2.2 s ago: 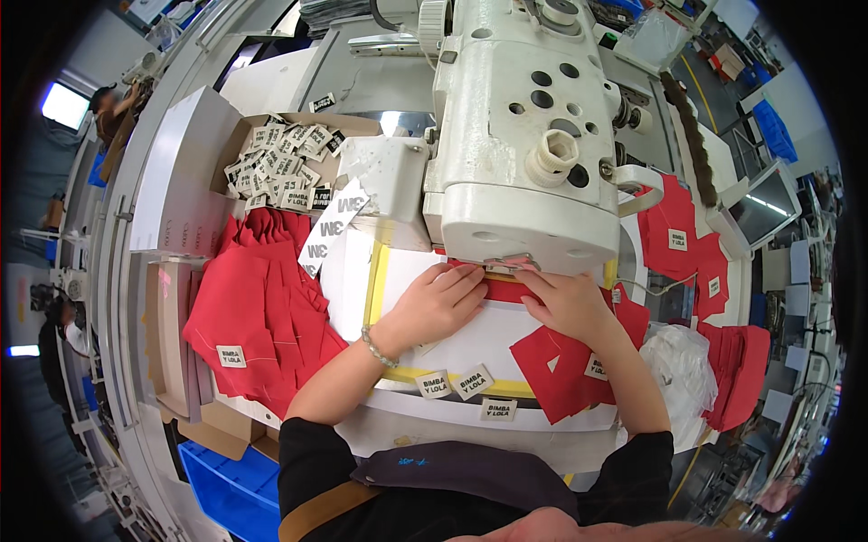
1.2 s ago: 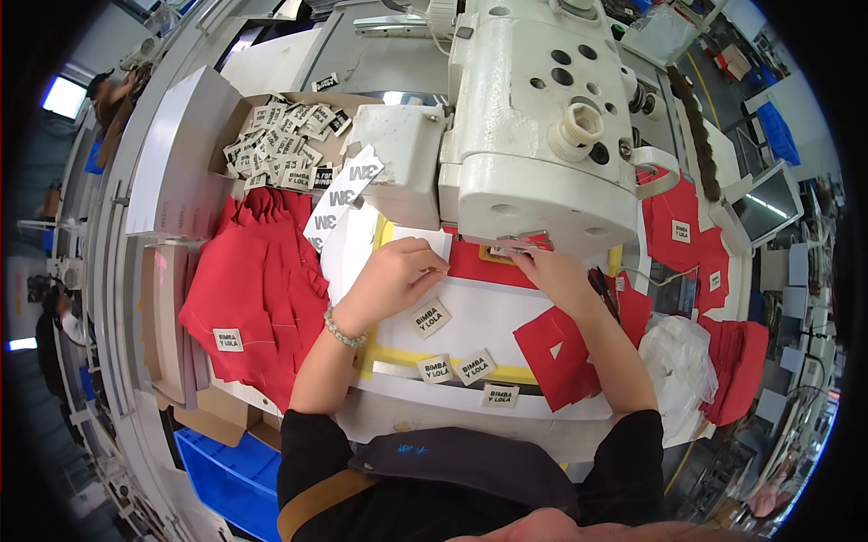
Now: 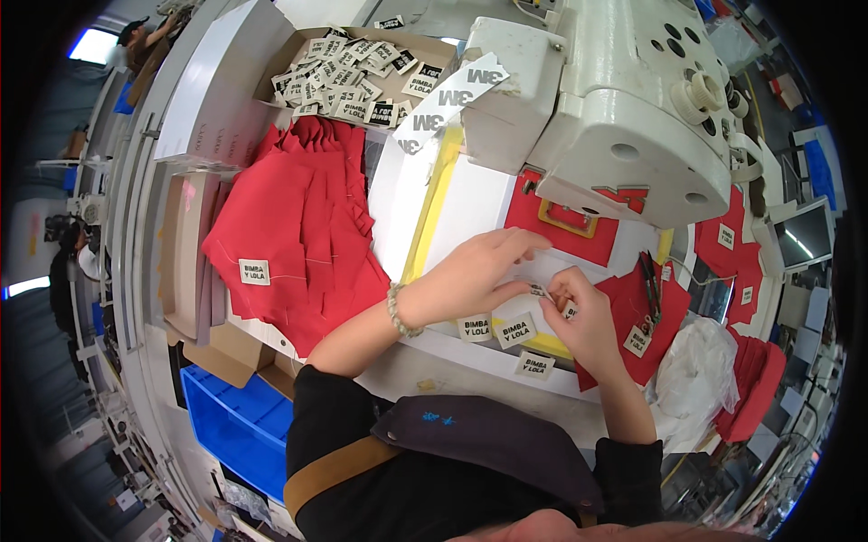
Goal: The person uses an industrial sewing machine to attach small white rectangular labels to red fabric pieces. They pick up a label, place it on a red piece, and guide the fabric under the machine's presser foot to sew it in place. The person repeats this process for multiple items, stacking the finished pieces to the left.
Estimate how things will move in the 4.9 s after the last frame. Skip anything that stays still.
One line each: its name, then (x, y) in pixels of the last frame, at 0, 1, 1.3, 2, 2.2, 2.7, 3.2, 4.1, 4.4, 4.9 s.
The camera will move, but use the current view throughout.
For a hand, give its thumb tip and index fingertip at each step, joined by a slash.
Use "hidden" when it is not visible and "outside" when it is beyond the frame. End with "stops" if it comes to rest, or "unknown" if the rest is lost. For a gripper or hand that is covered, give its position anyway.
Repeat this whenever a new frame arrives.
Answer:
white BIMBA Y LOLA label: (559, 304) hidden hidden hidden hidden (579, 318) stops
white BIMBA Y LOLA label: (473, 327) (505, 297) (512, 294) (546, 292) (554, 287) (553, 287) (569, 217) stops
left hand: (521, 297)/(536, 262) (491, 296)/(516, 273) (495, 294)/(523, 264) (531, 304)/(548, 248) (530, 307)/(547, 246) (527, 283)/(541, 246) (535, 251)/(554, 214) (540, 265)/(553, 228) (540, 261)/(550, 227) (532, 244)/(536, 225)
right hand: (544, 306)/(556, 292) (560, 310)/(560, 281) (559, 299)/(563, 271) (556, 301)/(561, 272) (558, 301)/(563, 272) (560, 296)/(565, 268) (578, 216)/(578, 210) (580, 208)/(585, 202) (580, 210)/(583, 201) (582, 215)/(587, 207)

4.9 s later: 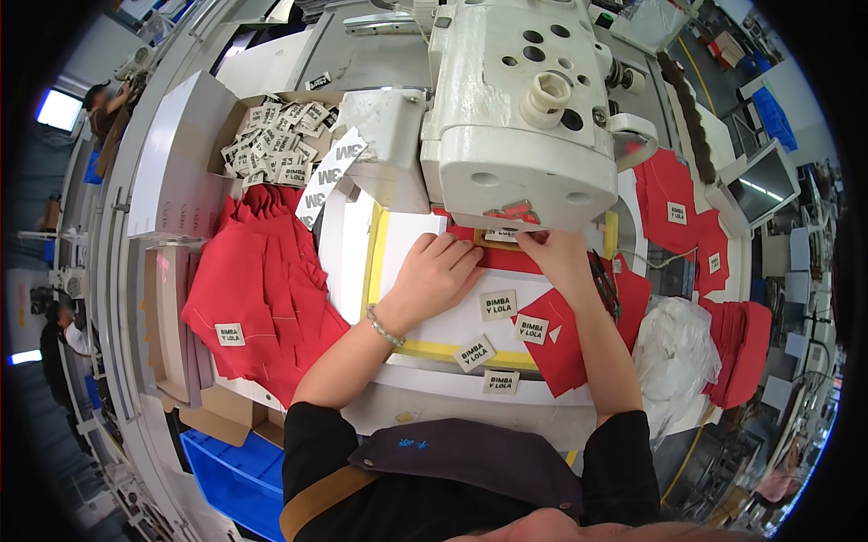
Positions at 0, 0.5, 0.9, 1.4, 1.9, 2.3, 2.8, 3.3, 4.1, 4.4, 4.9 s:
white BIMBA Y LOLA label: (498, 305) (496, 306) (505, 302) (515, 246) (509, 236) (505, 235) (509, 238) (503, 232) (472, 326) stops
white BIMBA Y LOLA label: (502, 236) (445, 310) stops
white BIMBA Y LOLA label: (500, 382) (500, 382) (500, 382) (500, 382) (500, 382) (500, 382) (500, 382) (500, 382) (501, 380) (503, 370) (508, 298)
left hand: (476, 269)/(476, 251) (461, 283)/(472, 265) (484, 296)/(495, 275) (483, 262)/(493, 239) (490, 284)/(500, 247) (488, 282)/(489, 244) (495, 279)/(501, 241) (471, 256)/(475, 245) (471, 251)/(474, 245) (492, 320)/(506, 298) (491, 284)/(506, 269)
right hand: (521, 231)/(526, 221) (499, 305)/(496, 291) (509, 311)/(515, 299) (523, 243)/(526, 231) (512, 218)/(516, 208) (529, 238)/(526, 222) (525, 257)/(523, 241) (519, 237)/(520, 229) (512, 388)/(519, 369) (515, 378)/(525, 367) (531, 299)/(534, 282)

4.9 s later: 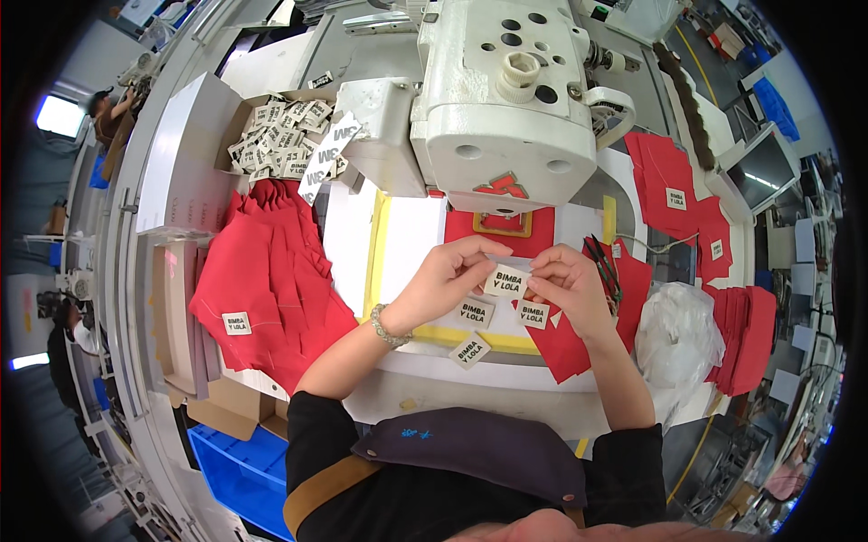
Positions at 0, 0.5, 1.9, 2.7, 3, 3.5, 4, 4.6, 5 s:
red fabric piece: (499, 229) (499, 229) (499, 229) (499, 229) (499, 229) (499, 229) (489, 235) (482, 227) (482, 221)
white BIMBA Y LOLA label: (507, 282) (506, 259) (506, 220) (505, 221) stops
left hand: (491, 269)/(506, 254) (483, 262)/(489, 231) (485, 260)/(486, 226) (484, 260)/(484, 224) (492, 265)/(496, 225) (487, 270)/(495, 237) (479, 260)/(481, 244) (471, 258)/(472, 248) (472, 260)/(474, 250)
right hand: (531, 283)/(533, 267) (525, 256)/(529, 250) (518, 209)/(522, 199) (517, 211)/(522, 203) (516, 215)/(521, 208) (537, 228)/(529, 218) (516, 241)/(515, 228) (508, 250)/(496, 227) (502, 248)/(496, 226)

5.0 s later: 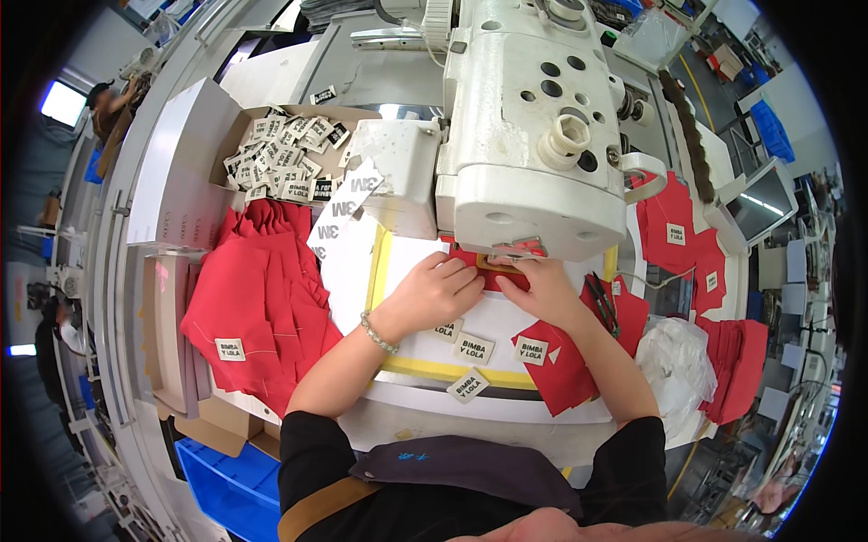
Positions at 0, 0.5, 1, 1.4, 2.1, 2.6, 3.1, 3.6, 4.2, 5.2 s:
red fabric piece: (496, 275) (497, 275) (496, 274) (504, 278) (514, 281) (513, 283) (494, 277) (494, 277) (490, 276) (500, 278)
left hand: (472, 294)/(475, 284) (476, 295)/(476, 289) (475, 299)/(477, 294) (486, 295)/(486, 261) (496, 304)/(496, 263) (491, 303)/(503, 268) (477, 295)/(470, 245) (475, 294)/(471, 246) (475, 294)/(469, 246) (468, 274)/(464, 248)
right hand: (502, 281)/(497, 259) (509, 289)/(496, 265) (509, 285)/(497, 262) (534, 270)/(524, 258) (542, 270)/(535, 249) (541, 277)/(521, 259) (528, 285)/(514, 266) (532, 274)/(522, 258) (514, 276)/(501, 263) (538, 281)/(522, 264)

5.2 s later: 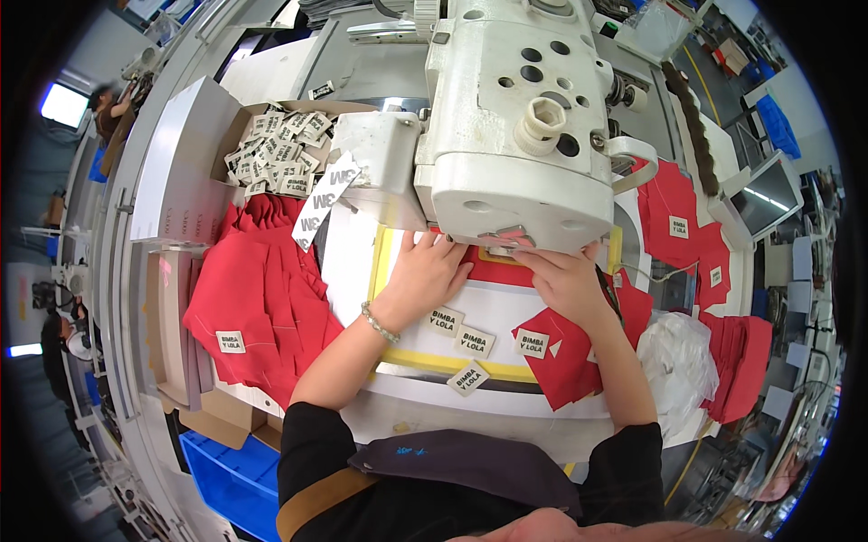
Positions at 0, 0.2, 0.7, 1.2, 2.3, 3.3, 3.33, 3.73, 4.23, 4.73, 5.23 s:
red fabric piece: (499, 270) (496, 269) (495, 269) (490, 267) (487, 253) (493, 261) stops
left hand: (467, 266)/(464, 240) (466, 266)/(463, 242) (465, 264)/(465, 238) (457, 259)/(463, 237) (449, 242)/(454, 233) (454, 262)/(475, 245) (455, 262)/(477, 246) stops
right hand: (539, 273)/(522, 256) (527, 274)/(510, 255) (524, 273)/(505, 252) (520, 272)/(502, 249) (529, 274)/(514, 253) (542, 294)/(538, 282) (545, 293)/(540, 281) (552, 295)/(549, 285) (557, 303)/(554, 292) (567, 308)/(563, 297) (566, 309)/(563, 297)

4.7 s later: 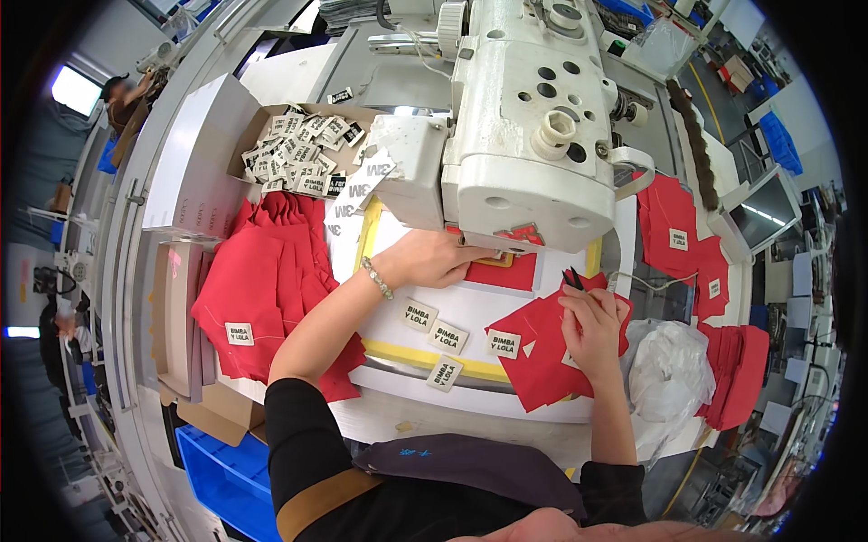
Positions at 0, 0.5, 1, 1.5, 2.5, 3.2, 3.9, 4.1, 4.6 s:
red fabric piece: (500, 270) (499, 270) (500, 270) (498, 269) (492, 257) (507, 265) (506, 268) (508, 268) (496, 289)
white BIMBA Y LOLA label: (495, 256) (494, 255) (494, 255) (494, 255) hidden (507, 253) (507, 254) (508, 255) (497, 286)
left hand: (459, 266)/(490, 253) (460, 265)/(490, 252) (460, 262)/(488, 254) (469, 268)/(487, 255) (462, 250)/(464, 237) (456, 273)/(472, 248) (473, 281)/(470, 269) (467, 279)/(471, 272) (452, 331)/(462, 320)
right hand: (569, 314)/(565, 303) (568, 315)/(565, 303) (542, 311)/(540, 301) (540, 322)/(540, 311) (544, 328)/(542, 314) (558, 303)/(553, 289) (547, 278)/(550, 275) (549, 283)/(548, 278) (547, 323)/(543, 318)

